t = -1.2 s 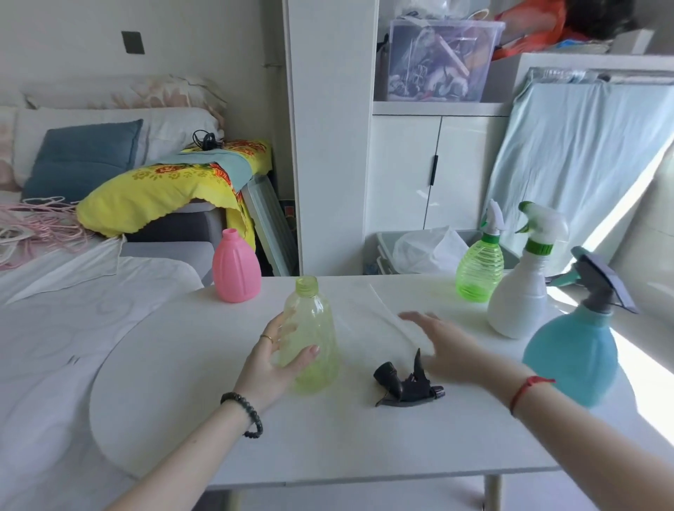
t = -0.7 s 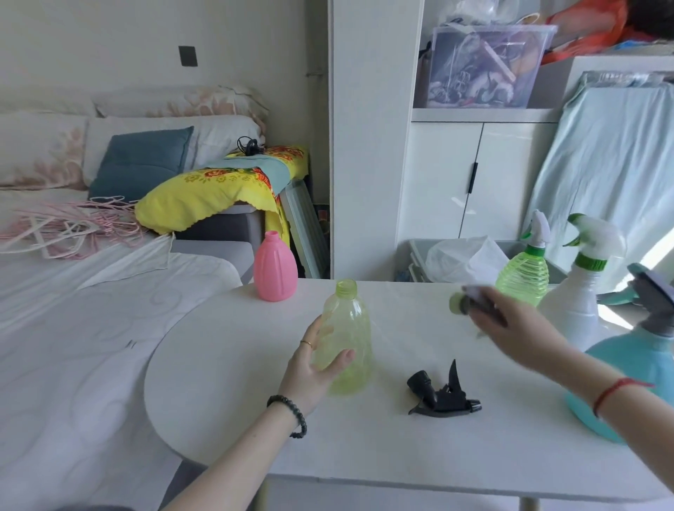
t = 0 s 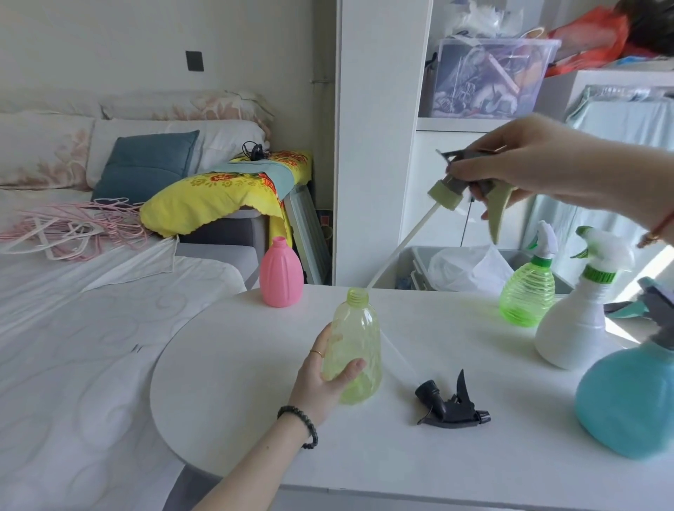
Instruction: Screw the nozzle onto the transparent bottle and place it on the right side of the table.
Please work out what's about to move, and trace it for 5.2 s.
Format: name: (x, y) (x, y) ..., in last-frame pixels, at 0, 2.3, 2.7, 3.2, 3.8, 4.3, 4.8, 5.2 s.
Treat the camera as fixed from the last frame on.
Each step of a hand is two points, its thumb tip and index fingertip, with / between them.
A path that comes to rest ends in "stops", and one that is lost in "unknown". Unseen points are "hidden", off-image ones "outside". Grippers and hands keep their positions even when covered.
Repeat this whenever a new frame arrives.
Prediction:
grey and pale green spray nozzle: (474, 179) hidden hidden hidden (385, 276) (345, 266) (352, 266) (353, 267)
left hand: (373, 358)/(342, 322) (365, 362)/(339, 318) (367, 360)/(340, 318) (367, 361)/(339, 318) (369, 357)/(340, 318) (370, 360)/(343, 317) (356, 254)/(347, 229) (348, 252)/(351, 246)

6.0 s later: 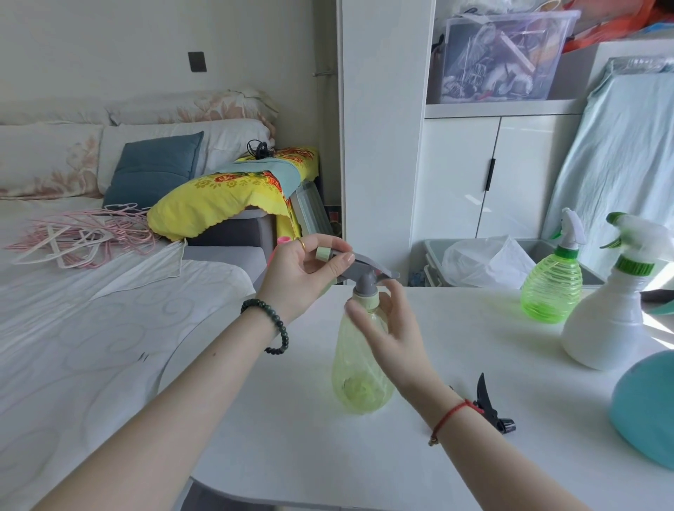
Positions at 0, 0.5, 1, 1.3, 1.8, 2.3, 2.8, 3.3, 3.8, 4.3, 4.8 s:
transparent yellow-green bottle: (363, 356) (362, 356) (361, 356) (363, 357) (363, 357) (364, 357) (367, 361) (372, 344) (490, 280) (498, 292) (498, 292)
grey and pale green spray nozzle: (360, 270) (359, 270) (360, 271) (360, 271) (360, 271) (361, 270) (360, 273) (371, 250) (495, 203) (512, 216) (512, 216)
pink bottle: (278, 254) (278, 254) (278, 254) (278, 254) (278, 254) (278, 254) (278, 254) (278, 254) (278, 254) (278, 254) (312, 261)
black spray nozzle: (489, 411) (489, 411) (489, 411) (489, 411) (489, 411) (489, 411) (489, 411) (489, 411) (489, 411) (489, 411) (459, 395)
left hand: (352, 254)/(353, 250) (353, 255)/(354, 249) (355, 255)/(356, 249) (355, 255)/(355, 248) (355, 255)/(356, 250) (354, 255)/(357, 244) (338, 310)/(305, 277) (387, 366)/(353, 317) (499, 289)/(471, 257) (477, 293)/(453, 263) (309, 264)/(267, 240)
right hand: (343, 303)/(354, 287) (346, 297)/(357, 292) (339, 303)/(358, 290) (345, 300)/(363, 294) (354, 296)/(354, 288) (358, 296)/(353, 294) (353, 306)/(356, 297) (375, 329)/(390, 281) (482, 308)/(506, 273) (491, 317)/(531, 291) (451, 389)/(421, 394)

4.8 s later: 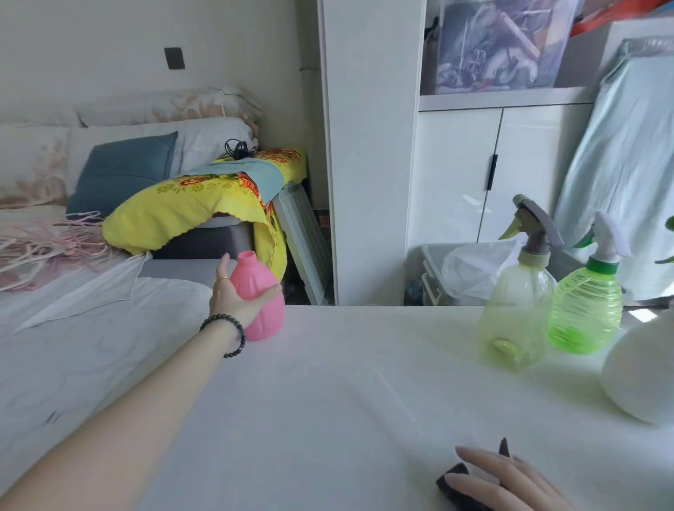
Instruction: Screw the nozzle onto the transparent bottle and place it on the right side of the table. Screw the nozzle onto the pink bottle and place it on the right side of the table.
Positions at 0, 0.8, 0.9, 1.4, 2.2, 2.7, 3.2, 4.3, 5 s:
pink bottle: (256, 297) (348, 502) outside outside outside outside outside outside outside
black spray nozzle: (476, 487) (556, 218) (540, 216) (499, 183) (387, 342) (368, 329) (369, 321) (390, 326) (595, 304)
left hand: (279, 285)/(227, 255) (395, 435)/(364, 353) (396, 438)/(367, 356) (403, 446)/(370, 362) (404, 443)/(365, 359) (407, 444)/(365, 361) (404, 442)/(365, 358) (365, 413)/(355, 372) (602, 416)/(539, 349)
right hand: (465, 485)/(421, 488) (506, 214)/(506, 235) (487, 215)/(494, 235) (441, 179)/(460, 208) (343, 329)/(392, 331) (331, 307)/(400, 329) (372, 325)/(328, 277) (397, 473)/(442, 377) (563, 445)/(618, 387)

